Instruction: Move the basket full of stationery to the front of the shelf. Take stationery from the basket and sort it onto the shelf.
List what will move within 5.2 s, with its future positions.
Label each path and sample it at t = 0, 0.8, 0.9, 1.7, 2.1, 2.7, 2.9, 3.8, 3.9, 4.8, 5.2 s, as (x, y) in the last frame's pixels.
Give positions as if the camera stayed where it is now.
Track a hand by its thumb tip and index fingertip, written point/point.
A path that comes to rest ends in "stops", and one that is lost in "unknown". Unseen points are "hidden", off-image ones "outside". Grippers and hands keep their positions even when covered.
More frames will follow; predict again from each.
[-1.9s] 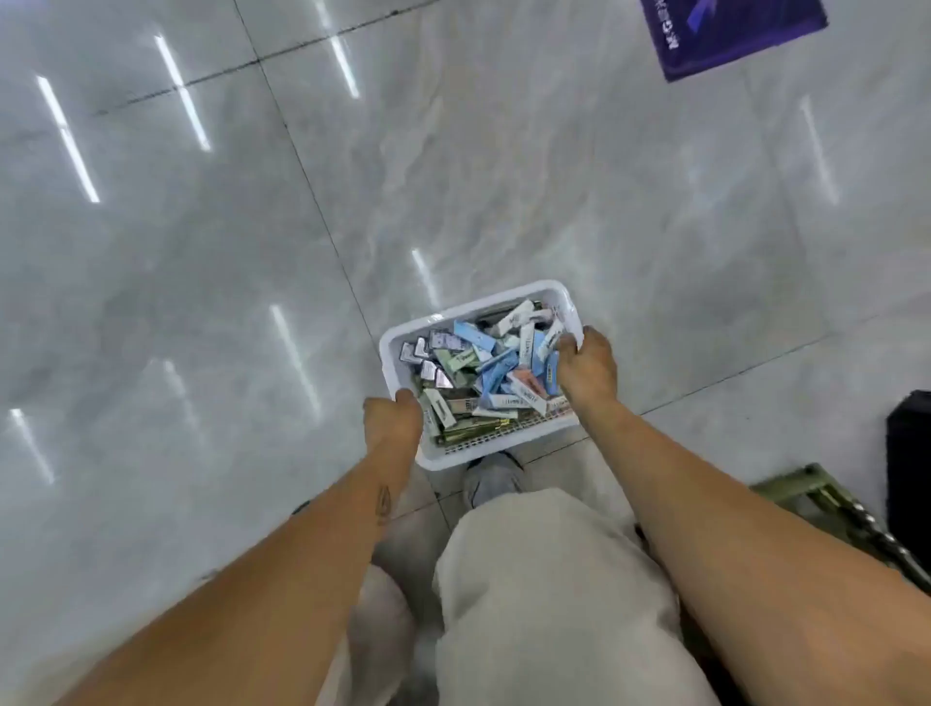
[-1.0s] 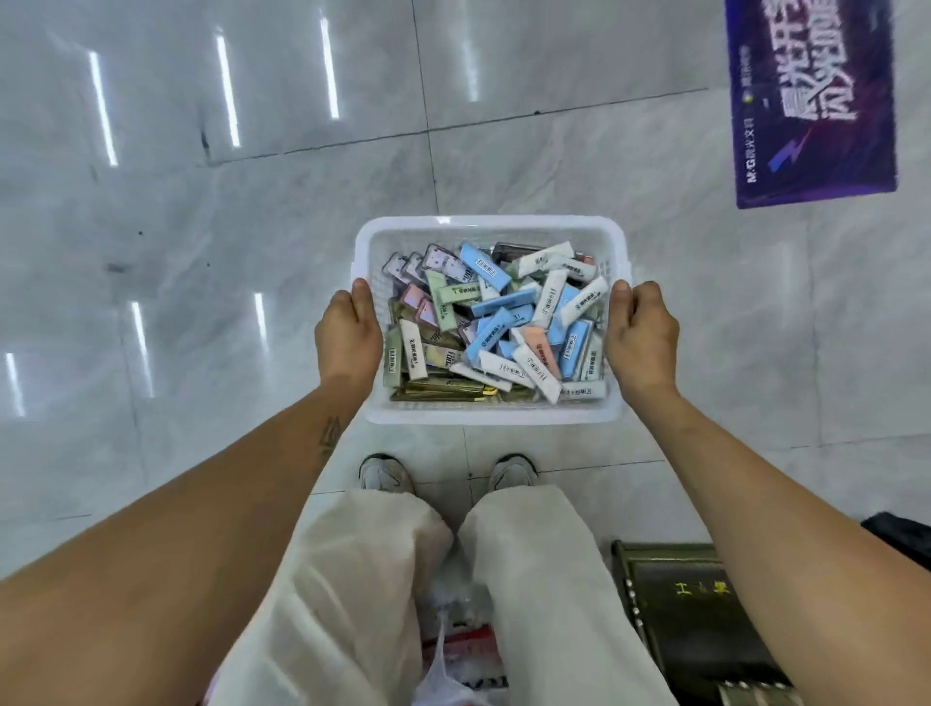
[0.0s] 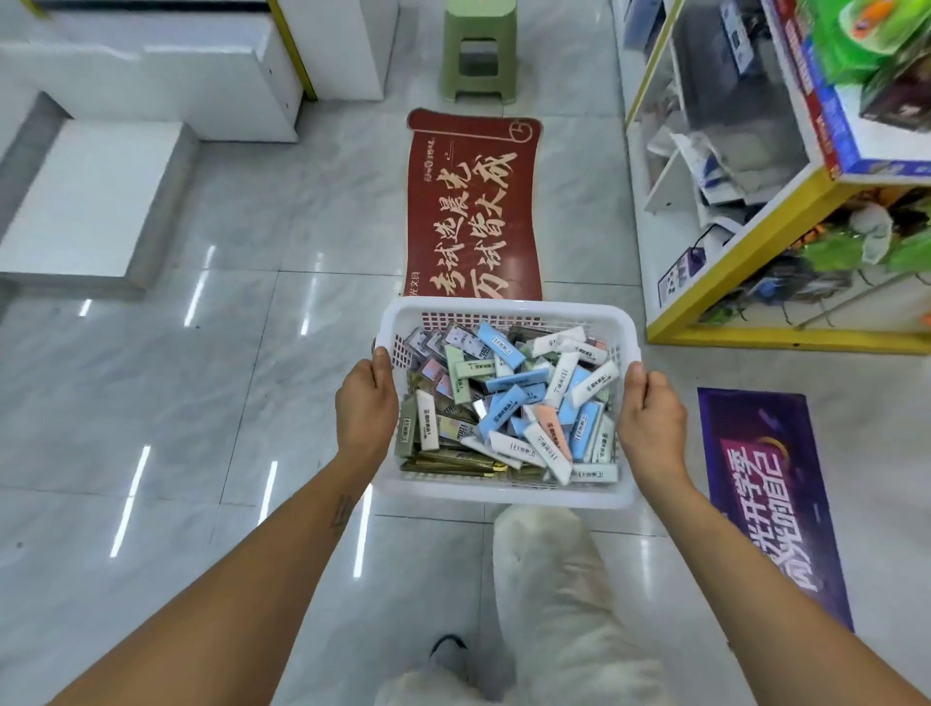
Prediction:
white plastic basket of stationery: (508, 402) (526, 14) outside outside outside outside outside (595, 24) (594, 24) (586, 72) (584, 72)
left hand: (379, 340)/(391, 383) outside outside outside outside outside outside outside outside (583, 34)/(584, 36) (587, 61)/(606, 63)
right hand: (640, 357)/(631, 393) outside outside outside outside outside outside (614, 22)/(600, 33) (612, 21)/(599, 33) (598, 78)/(590, 85) (591, 69)/(606, 74)

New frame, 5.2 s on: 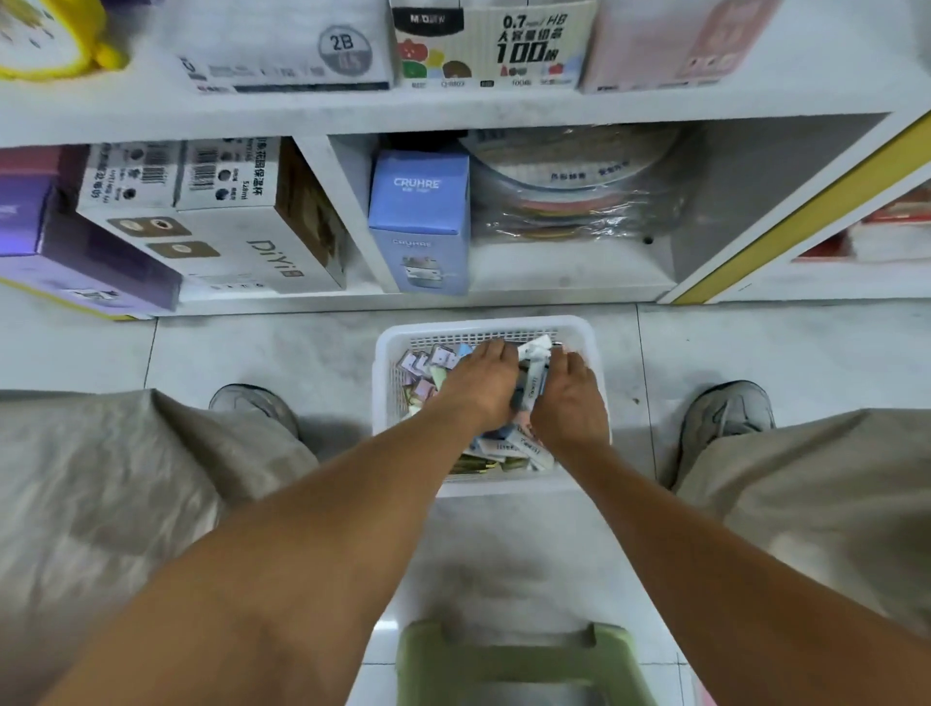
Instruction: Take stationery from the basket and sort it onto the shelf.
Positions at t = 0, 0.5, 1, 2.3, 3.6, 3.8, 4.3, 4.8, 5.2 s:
bunch of pencil lead cases: (532, 381) (536, 386) (527, 380) (525, 384) (491, 246) (415, 28) outside outside outside
small green lead case: hidden hidden hidden hidden hidden (606, 139) outside outside outside
small blue lead case: hidden hidden hidden hidden (527, 331) (498, 113) outside outside outside
small white lead case: hidden hidden hidden hidden (482, 332) (441, 167) outside outside outside
small white lead case: hidden hidden hidden hidden (446, 336) (384, 193) outside outside outside
dark lead case with white cap: hidden hidden hidden hidden (516, 199) outside outside outside outside
left hand: (506, 406)/(507, 348) (513, 427)/(519, 353) (518, 412)/(509, 363) (538, 410)/(527, 380) (514, 316)/(526, 251) (469, 122)/(467, 25) outside outside outside
right hand: (542, 393)/(563, 350) (541, 397)/(547, 378) (549, 392)/(551, 373) (548, 405)/(563, 392) (552, 307)/(550, 288) (658, 51)/(673, 38) outside outside outside

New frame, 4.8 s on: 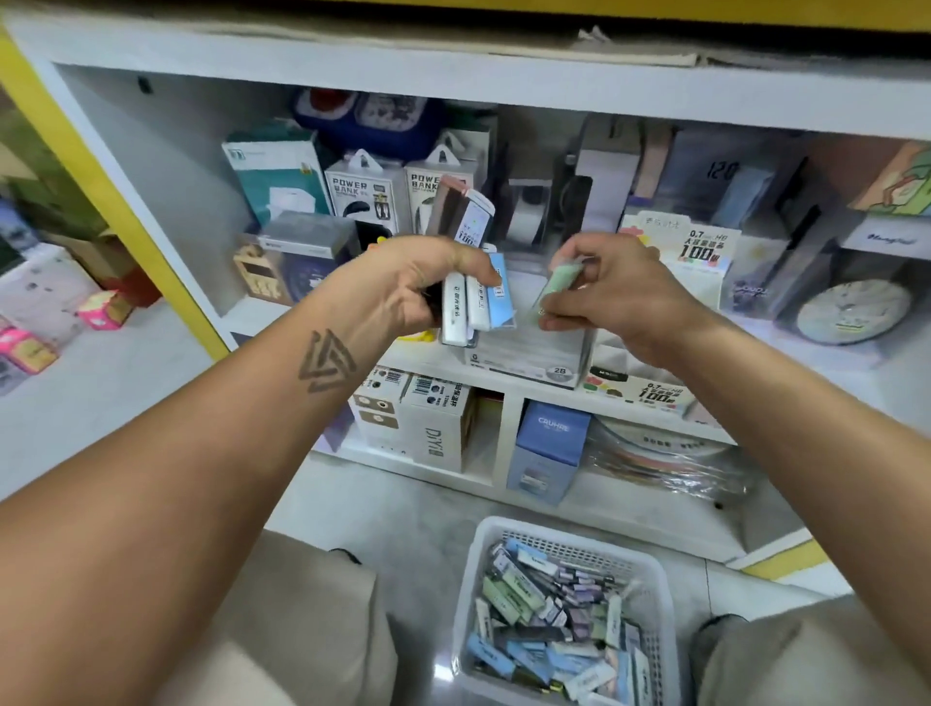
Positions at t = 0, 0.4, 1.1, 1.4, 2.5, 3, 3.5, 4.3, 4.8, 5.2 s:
bunch of pencil lead cases: (467, 265) (427, 264) (414, 260) (442, 256) (448, 254) (474, 253) (488, 265) (478, 258) (457, 259) (450, 258)
small green lead case: (557, 288) (514, 310) (474, 335) stops
small blue lead case: (499, 288) (456, 285) (435, 288) (468, 281) (517, 332) (504, 333) stops
small white lead case: (477, 301) (439, 299) (425, 301) (454, 297) (466, 293) (490, 293) (501, 308) (565, 292) (541, 316) (551, 325)
small white lead case: (454, 309) (416, 306) (404, 309) (431, 306) (445, 301) (467, 301) (475, 315) (472, 307) (456, 302) (449, 303)
dark lead case with white cap: (473, 221) (433, 224) (420, 225) (448, 218) (456, 217) (483, 212) (500, 228) (483, 220) (463, 218) (456, 219)
dark lead case with white cap: hidden hidden hidden hidden hidden hidden hidden (493, 289) (475, 290) (467, 290)
left hand: (492, 294)/(494, 276) (451, 292)/(457, 278) (438, 293)/(448, 283) (472, 287)/(479, 273) (480, 284)/(478, 269) (505, 282)/(501, 266) (521, 293)/(523, 277) (513, 280)/(506, 265) (494, 280)/(487, 263) (486, 280)/(480, 266)
right hand: (545, 303)/(553, 291) (524, 319)/(512, 303) (492, 325)/(480, 326) (487, 295)/(486, 289) (536, 329)/(521, 318) (521, 332)/(504, 313) (534, 251)/(528, 266) (557, 267)/(563, 264) (552, 289)/(553, 280) (553, 314)/(556, 311)

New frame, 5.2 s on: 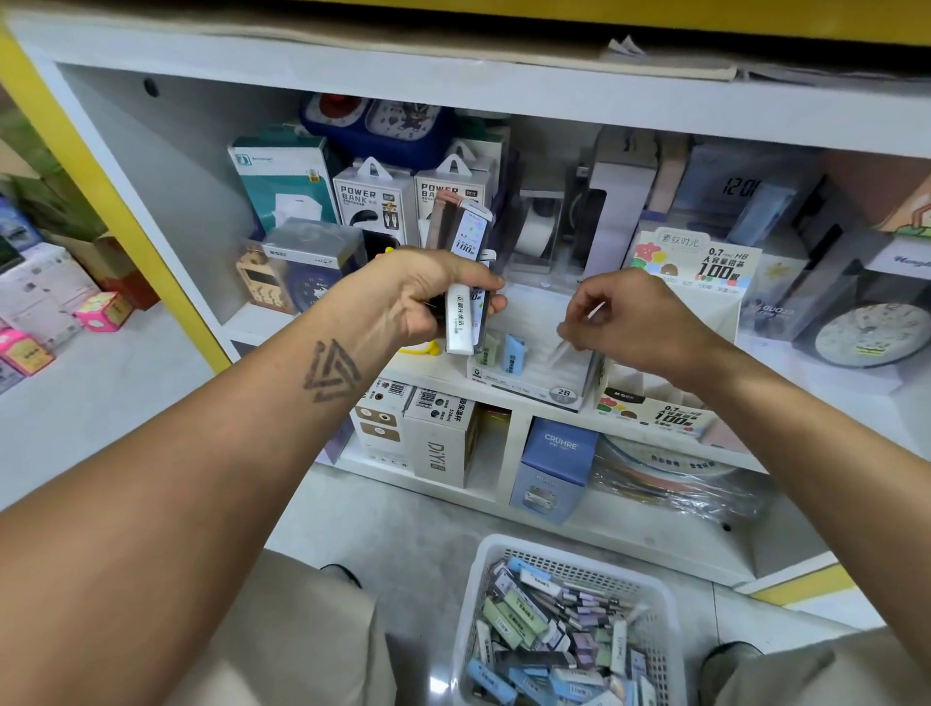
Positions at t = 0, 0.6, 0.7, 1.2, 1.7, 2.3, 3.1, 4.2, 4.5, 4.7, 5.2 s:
bunch of pencil lead cases: (463, 272) (463, 275) (464, 274) (485, 265) (491, 272) (469, 272) (469, 277) (539, 282) (567, 286) (573, 285) (598, 282)
small white lead case: (564, 344) (548, 361) (541, 367) stops
small white lead case: (460, 319) (460, 321) (463, 320) (502, 319) (548, 299) (563, 331) (560, 346) hidden hidden hidden hidden
dark lead case with white cap: (470, 233) (469, 235) (473, 234) (494, 238) (500, 258) (479, 257) (480, 264) (674, 268) (652, 302) (642, 314) (640, 318)
dark lead case with white cap: (479, 306) (480, 307) (483, 307) (495, 311) (508, 315) (480, 311) (479, 318) (551, 317) (580, 324) (587, 326) (617, 330)
dark lead case with pink cap: hidden hidden hidden hidden hidden hidden hidden (546, 269) (576, 274) (581, 277) (611, 280)
left hand: (499, 296)/(493, 281) (497, 300)/(493, 285) (500, 299)/(496, 282) (538, 279)/(543, 282) (527, 258)/(519, 268) (505, 262)/(494, 267) (509, 269)/(492, 272) (577, 264)/(558, 275) (605, 270)/(584, 281) (611, 276)/(593, 281) (639, 276)/(627, 282)
right hand: (567, 331)/(570, 328) (562, 350)/(544, 339) (556, 356)/(544, 346) (488, 330)/(526, 297) (534, 321)/(535, 254) (556, 316)/(570, 303) (562, 334)/(575, 354) (697, 224)/(687, 225) (676, 279)/(669, 261) (663, 295)/(656, 287) (638, 284)/(640, 277)

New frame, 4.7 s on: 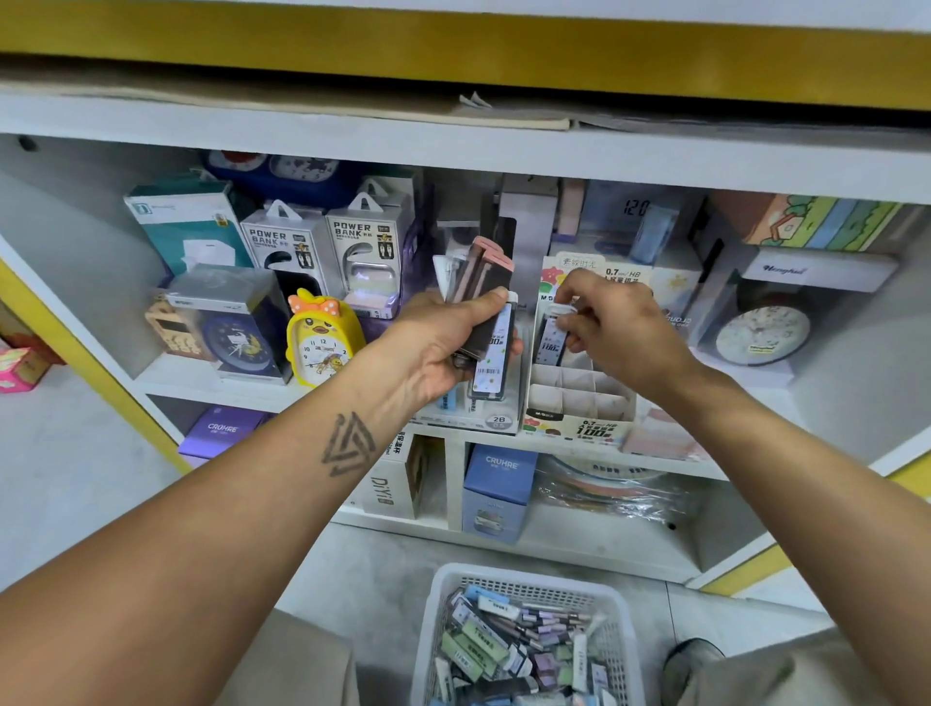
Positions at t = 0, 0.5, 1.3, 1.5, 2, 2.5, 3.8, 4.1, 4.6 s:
bunch of pencil lead cases: (482, 313) (502, 309) (483, 299) (503, 304) (498, 303) (505, 309) (506, 319) (508, 330) (500, 326)
dark lead case with white cap: (493, 352) (519, 355) (556, 315) (554, 340) stops
dark lead case with pink cap: (483, 306) (508, 308) (492, 310) (513, 315) (580, 324) (602, 330) (591, 340) stops
dark lead case with pink cap: hidden hidden (477, 273) (497, 277) (511, 291) (520, 299) (579, 295) (564, 392) (548, 407)
left hand: (513, 302)/(502, 307) (537, 301)/(531, 307) (517, 300)/(499, 307) (539, 311)/(521, 313) (524, 282)/(511, 302) (534, 291)/(522, 308) (526, 284)/(531, 314) (526, 298)/(526, 329) (518, 293)/(517, 322)
right hand: (569, 314)/(560, 309) (538, 308)/(540, 301) (575, 319)/(567, 321) (564, 286)/(558, 295) (606, 293)/(613, 287) (621, 309)/(613, 310) (620, 277)/(616, 256) (622, 310)/(606, 295) (554, 426)/(519, 392)

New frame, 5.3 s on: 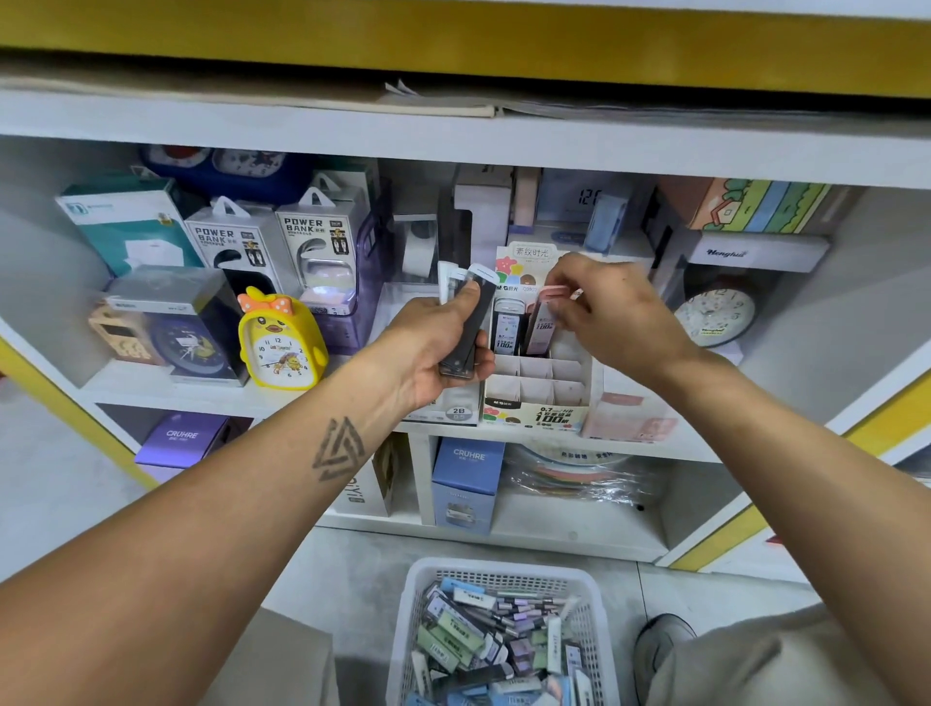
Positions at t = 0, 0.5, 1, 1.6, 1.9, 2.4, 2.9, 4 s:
bunch of pencil lead cases: (464, 320) (485, 322) (420, 302) (453, 311) (474, 319) hidden hidden hidden
dark lead case with pink cap: (544, 320) (536, 338) (536, 338) (536, 338) (536, 338) (536, 338) (536, 338) hidden
dark lead case with white cap: (468, 322) (493, 329) (520, 309) (511, 324) (506, 335) (506, 335) hidden hidden
dark lead case with white cap: hidden (479, 306) (423, 308) (456, 319) (479, 325) (516, 295) (526, 310) hidden
small white lead case: (445, 280) (466, 281) (398, 268) (439, 272) (467, 274) (429, 282) (451, 288) (463, 320)
left hand: (482, 286)/(483, 315) (514, 301)/(510, 322) (427, 275)/(436, 300) (462, 283)/(472, 310) (471, 291)/(494, 321) (438, 292)/(453, 318) (462, 299)/(466, 329) (454, 331)/(452, 331)
right hand: (553, 301)/(549, 297) (549, 296)/(523, 268) (559, 305)/(551, 287) (523, 310)/(523, 296) (517, 301)/(490, 267) (549, 297)/(546, 275) (536, 287)/(543, 263) (464, 330)/(460, 310)

